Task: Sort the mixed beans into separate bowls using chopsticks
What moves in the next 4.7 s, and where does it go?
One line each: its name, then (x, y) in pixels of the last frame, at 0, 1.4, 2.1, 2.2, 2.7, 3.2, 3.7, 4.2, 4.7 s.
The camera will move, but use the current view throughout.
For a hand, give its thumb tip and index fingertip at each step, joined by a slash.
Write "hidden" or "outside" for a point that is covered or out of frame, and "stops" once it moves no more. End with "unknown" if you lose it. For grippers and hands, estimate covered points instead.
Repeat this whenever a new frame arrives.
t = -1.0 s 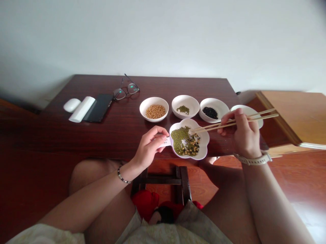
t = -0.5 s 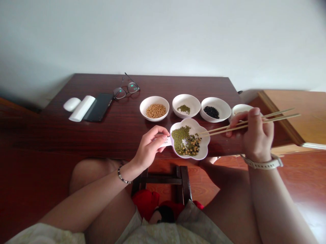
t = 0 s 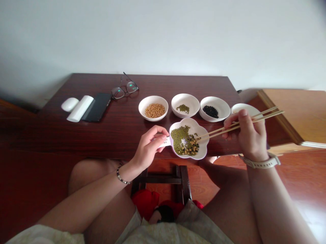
white flower-shaped dish of mixed beans: hidden (167, 143) (164, 144) (165, 143) (170, 143) (175, 142) (175, 143) (172, 140) (180, 139)
pair of wooden chopsticks: (238, 125) (198, 108) (199, 115) (199, 121) (206, 129) (206, 131) (207, 131) (217, 127) (217, 124)
right hand: (241, 109)/(226, 127) (212, 90)/(201, 106) (212, 100)/(197, 114) (213, 105)/(199, 120) (222, 116)/(208, 128) (219, 114)/(207, 128) (221, 114)/(209, 128) (232, 109)/(223, 124) unknown

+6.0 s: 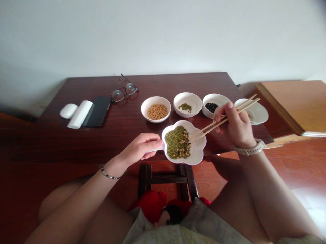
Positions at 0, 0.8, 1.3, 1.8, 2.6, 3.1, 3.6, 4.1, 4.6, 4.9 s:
pair of wooden chopsticks: (224, 119) (222, 120) (224, 119) (222, 120) (220, 120) (218, 121) (242, 111) (265, 101) (230, 113) (222, 116)
right hand: (231, 102)/(218, 121) (224, 103)/(216, 123) (229, 101)/(221, 121) (222, 103)/(215, 124) (220, 105)/(213, 125) (216, 106)/(212, 124) unknown

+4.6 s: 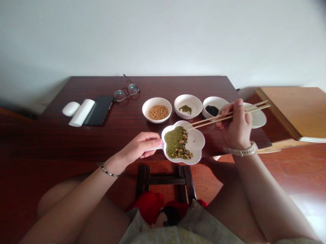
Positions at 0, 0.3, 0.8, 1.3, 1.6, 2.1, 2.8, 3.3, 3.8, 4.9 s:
pair of wooden chopsticks: (229, 116) (221, 119) (220, 120) (223, 120) (222, 120) (220, 120) (222, 119) (263, 108) hidden (228, 123)
right hand: (239, 98)/(225, 115) (229, 102)/(215, 120) (223, 105)/(212, 123) (225, 107)/(213, 124) (224, 106)/(213, 124) (222, 106)/(212, 123) (228, 102)/(220, 119) (275, 97)/(258, 108) unknown

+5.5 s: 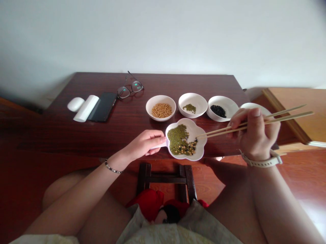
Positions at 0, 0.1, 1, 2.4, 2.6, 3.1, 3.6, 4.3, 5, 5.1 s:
pair of wooden chopsticks: (252, 124) (252, 125) (229, 125) (214, 133) (213, 132) (214, 133) (218, 130) (218, 130) (265, 113) (271, 111)
right hand: (252, 108)/(233, 129) (248, 110)/(232, 132) (228, 109)/(222, 127) (211, 114)/(212, 130) (214, 113)/(213, 129) (211, 117)/(209, 132) (221, 113)/(215, 130) (220, 113)/(215, 131) unknown

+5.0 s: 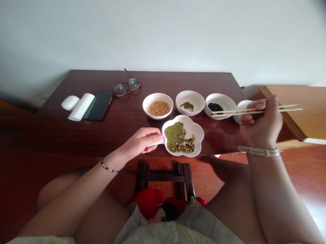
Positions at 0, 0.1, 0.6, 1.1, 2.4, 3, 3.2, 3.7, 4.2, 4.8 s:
pair of wooden chopsticks: (261, 110) (268, 108) (261, 108) (220, 121) (217, 122) (218, 122) (219, 122) (217, 122) (213, 126) (218, 123)

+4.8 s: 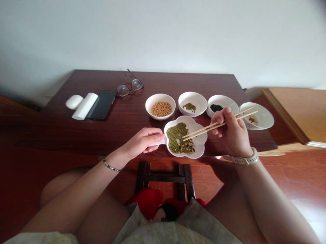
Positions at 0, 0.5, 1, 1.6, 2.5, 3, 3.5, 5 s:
pair of wooden chopsticks: (220, 124) (219, 124) (218, 125) (216, 126) (215, 127) (220, 124) (239, 117) (224, 123)
right hand: (228, 107)/(220, 124) (226, 107)/(220, 123) (223, 110)/(215, 126) (221, 111)/(214, 127) (218, 111)/(211, 127) (227, 107)/(219, 124) (246, 100)/(239, 116) (228, 108)/(219, 124)

